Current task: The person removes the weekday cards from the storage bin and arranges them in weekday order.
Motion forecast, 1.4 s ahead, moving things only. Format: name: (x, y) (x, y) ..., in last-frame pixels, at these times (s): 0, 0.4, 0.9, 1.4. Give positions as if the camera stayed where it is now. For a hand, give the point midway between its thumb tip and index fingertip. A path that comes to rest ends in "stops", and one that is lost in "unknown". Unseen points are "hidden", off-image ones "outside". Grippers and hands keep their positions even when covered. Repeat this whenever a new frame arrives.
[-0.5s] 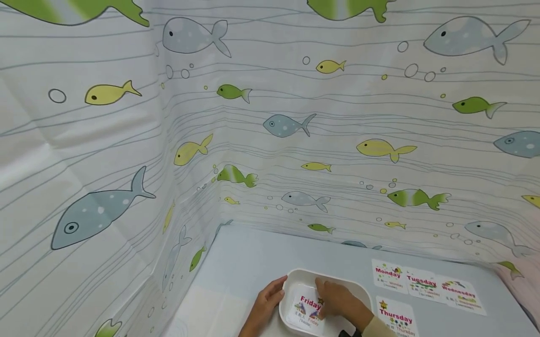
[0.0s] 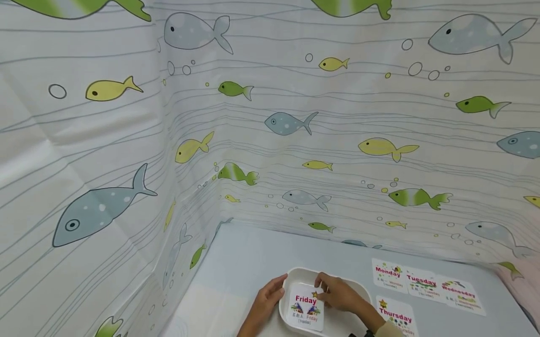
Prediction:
Friday card: (305, 308) (321, 308) (342, 292) (369, 291)
right hand: (312, 296) (321, 288) (341, 278) (370, 281)

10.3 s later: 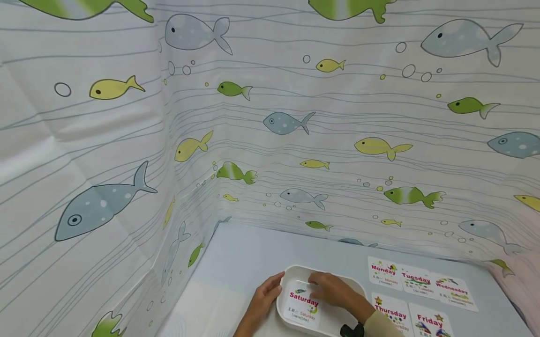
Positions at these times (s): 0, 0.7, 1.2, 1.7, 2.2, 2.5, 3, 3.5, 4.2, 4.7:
Saturday card: (303, 304) (303, 304) (303, 306) (304, 303) (305, 303) (305, 304) (303, 305) (303, 305) (303, 303) (315, 301)
right hand: (304, 292) (300, 302) (300, 304) (300, 305) (302, 307) (303, 310) (306, 310) (304, 309) (304, 296) (313, 284)

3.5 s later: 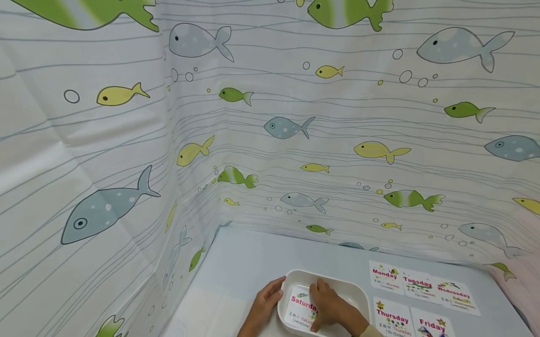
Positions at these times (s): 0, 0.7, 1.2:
Saturday card: (304, 309) (304, 307) (316, 305)
right hand: (306, 314) (305, 300) (314, 288)

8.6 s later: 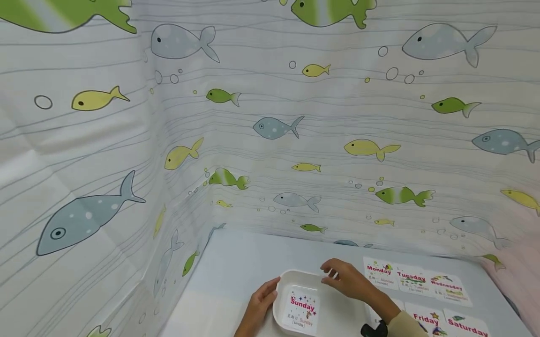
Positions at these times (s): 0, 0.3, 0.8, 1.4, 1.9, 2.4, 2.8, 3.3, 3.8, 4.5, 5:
right hand: (316, 276) (308, 283) (298, 295) (297, 301) (297, 302) (295, 298) (291, 297) (295, 301) (298, 311) (305, 308) (305, 308)

